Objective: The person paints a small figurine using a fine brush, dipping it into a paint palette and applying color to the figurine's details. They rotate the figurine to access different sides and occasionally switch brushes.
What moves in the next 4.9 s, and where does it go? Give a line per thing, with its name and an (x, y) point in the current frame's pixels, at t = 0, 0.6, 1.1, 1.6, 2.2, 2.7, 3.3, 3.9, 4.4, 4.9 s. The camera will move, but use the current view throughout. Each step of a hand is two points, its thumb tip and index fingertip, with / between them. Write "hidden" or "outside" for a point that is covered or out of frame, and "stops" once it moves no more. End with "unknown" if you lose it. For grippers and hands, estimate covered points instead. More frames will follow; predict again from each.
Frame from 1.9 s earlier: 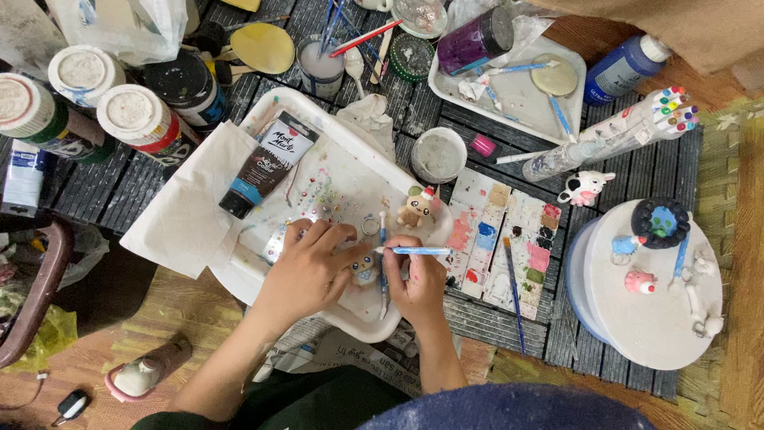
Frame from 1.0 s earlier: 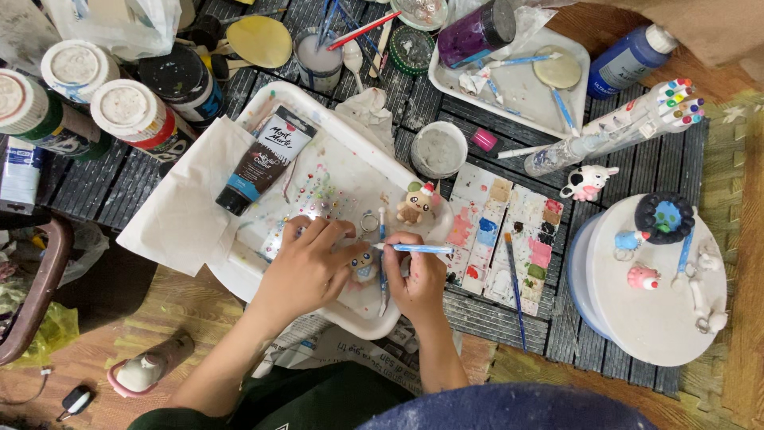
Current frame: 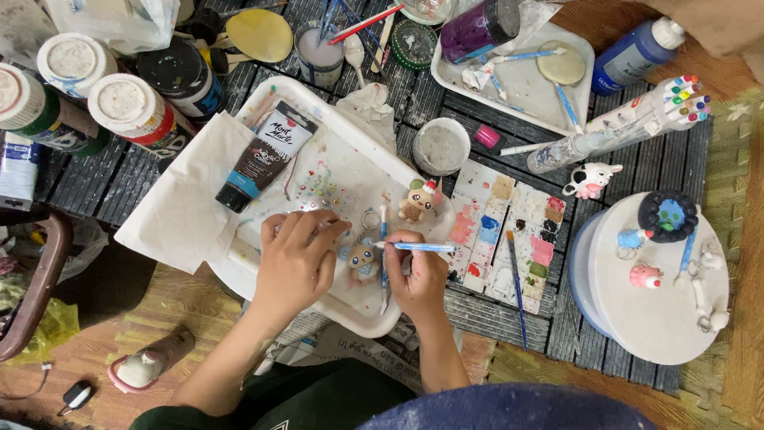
left hand: (325, 249)/(346, 226) (329, 248)/(347, 231) (343, 266)/(366, 243) (346, 267)/(367, 241) (345, 267)/(367, 241) (347, 268)/(367, 244) (337, 261)/(360, 231) (337, 260)/(356, 227) (346, 269)/(365, 244) (349, 269)/(367, 233)

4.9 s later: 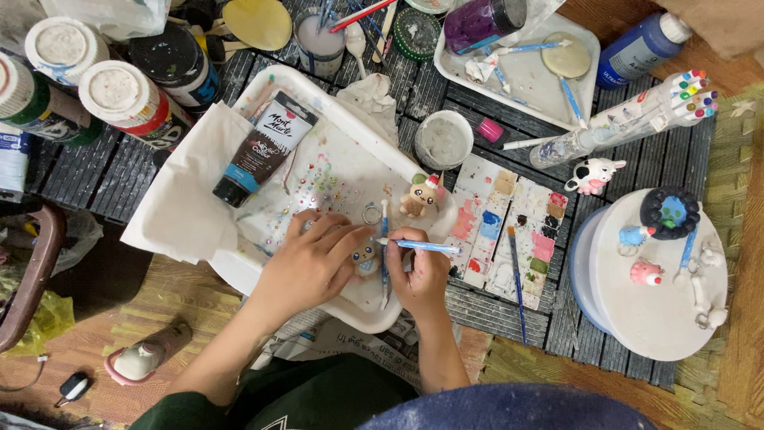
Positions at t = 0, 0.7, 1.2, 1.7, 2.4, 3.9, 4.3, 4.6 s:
blue sculpting tool with white tip: (419, 245) (417, 244) (417, 244) (421, 247) (544, 341) (410, 288) (433, 268) (426, 267)
small metal tweezers: hidden hidden hidden hidden (536, 338) (345, 240) (341, 224) (345, 225)
left hand: (349, 265)/(368, 228) (355, 270)/(363, 241) (358, 275)/(362, 242) (356, 271)/(359, 247) (377, 268)/(386, 253) (344, 245)/(350, 234) (365, 228)/(362, 213) (368, 227)/(362, 213)
right hand: (391, 240)/(395, 236) (389, 240)/(394, 234) (389, 239)/(394, 234) (395, 239)/(397, 235) (528, 322)/(547, 324) (395, 262)/(388, 251) (419, 251)/(417, 253) (412, 248)/(412, 252)

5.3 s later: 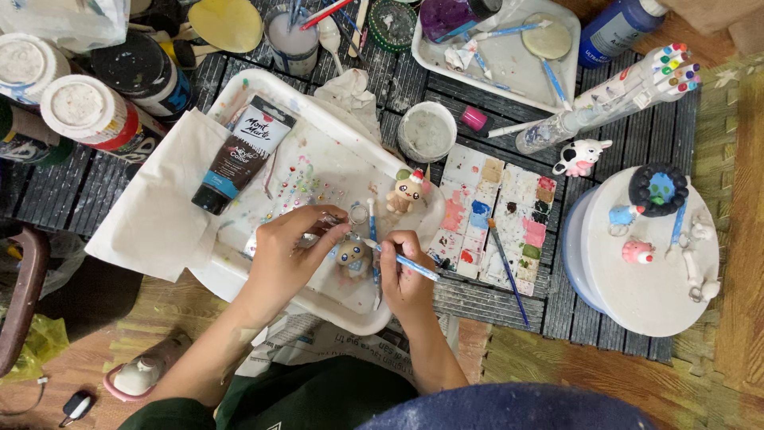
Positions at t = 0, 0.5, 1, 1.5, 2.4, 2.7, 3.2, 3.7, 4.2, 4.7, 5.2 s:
blue sculpting tool with white tip: (402, 259) (401, 257) (401, 259) (400, 261) (399, 264) (402, 265) (405, 267) (403, 266) (397, 293) (382, 297) (384, 294)
small metal tweezers: (320, 228) (319, 230) (314, 231) (312, 231) (310, 230) (309, 230) (295, 263) stops
left hand: (343, 228)/(341, 214) (344, 231)/(341, 215) (338, 227)/(333, 213) (335, 227)/(330, 215) (336, 227)/(330, 214) (334, 226)/(329, 213) (305, 268)/(294, 253) (309, 268)/(298, 256) stops
right hand: (385, 243)/(387, 245) (384, 241)/(385, 242) (385, 241)/(386, 244) (384, 243)/(385, 244) (383, 245)/(382, 247) (385, 245)/(384, 248) (389, 248)/(390, 250) (389, 247)/(388, 248) (370, 267)/(374, 267) (351, 277)/(357, 274) (353, 275)/(358, 272)

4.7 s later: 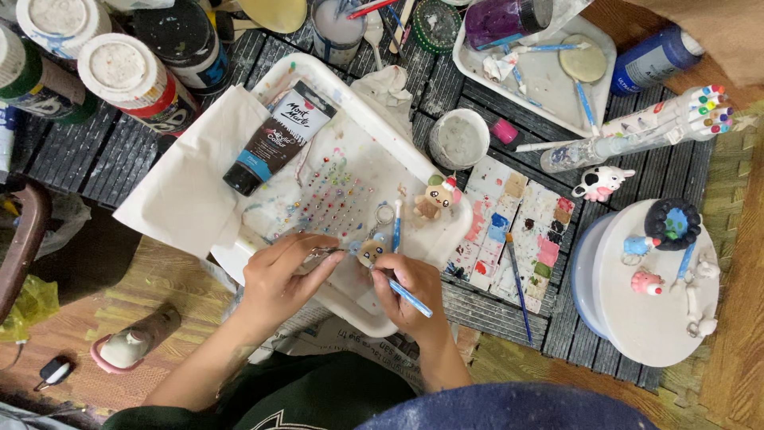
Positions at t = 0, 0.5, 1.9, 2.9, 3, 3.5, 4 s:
blue sculpting tool with white tip: (402, 293) (404, 290) (406, 288) (416, 287) (434, 289) (471, 289) (436, 295)
small metal tweezers: (323, 251) (324, 252) (326, 251) (324, 252) (321, 253) (266, 263) (239, 253)
large paint-stained white tray: (349, 193) (349, 193) (349, 193) (349, 193) (349, 193) (347, 196) (315, 214)
left hand: (339, 257)/(329, 242) (341, 257)/(329, 244) (340, 257)/(328, 244) (339, 256)/(329, 242) (334, 256)/(324, 242) (262, 258)/(261, 249) (255, 252)/(256, 246)
right hand: (373, 270)/(380, 267) (376, 268)/(381, 265) (375, 266)/(382, 262) (392, 266)/(395, 264) (418, 272)/(419, 266) (455, 273)/(459, 271) (418, 281)/(427, 276)

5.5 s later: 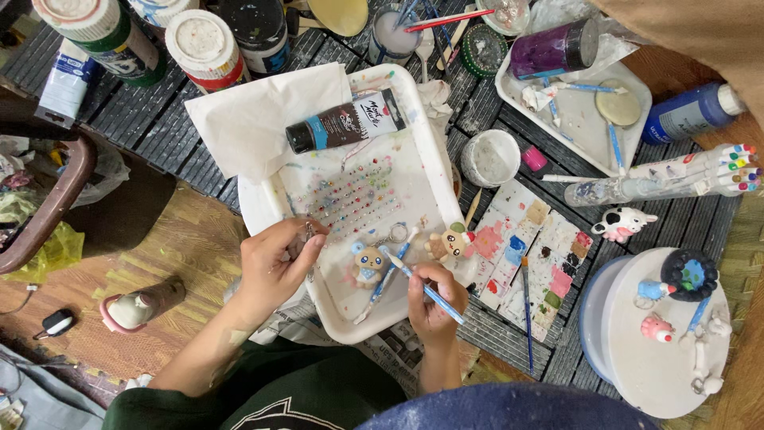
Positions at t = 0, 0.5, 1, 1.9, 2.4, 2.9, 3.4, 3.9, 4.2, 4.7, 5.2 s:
small metal tweezers: (304, 233) (305, 234) (305, 233) (303, 232) (303, 232) (302, 231) (306, 230) (373, 229) (376, 231) stops
left hand: (321, 237)/(318, 229) (319, 237)/(317, 230) (320, 236)/(316, 230) (319, 235)/(316, 229) (319, 235)/(315, 231) (319, 234)/(315, 230) (320, 233)/(320, 227) (390, 242)/(377, 226) (391, 243)/(380, 229) (397, 245)/(387, 230) (396, 245)/(386, 230)

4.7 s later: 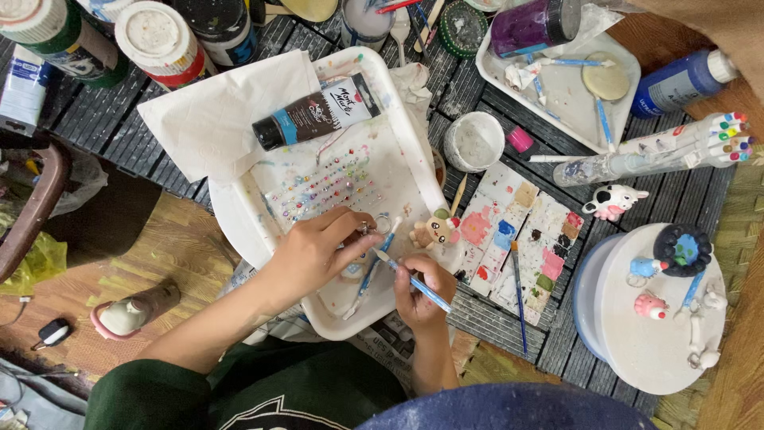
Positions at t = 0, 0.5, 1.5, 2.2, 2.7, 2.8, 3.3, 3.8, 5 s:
small metal tweezers: (359, 231) (360, 231) (359, 230) (358, 231) (357, 230) (357, 229) (295, 220) (329, 247) (335, 246)
left hand: (377, 243)/(366, 228) (376, 243)/(365, 228) (375, 243)/(365, 228) (375, 242)/(364, 229) (375, 243)/(364, 230) (373, 242)/(363, 229) (314, 223)/(311, 216) (333, 253)/(336, 240) (336, 252)/(337, 240)

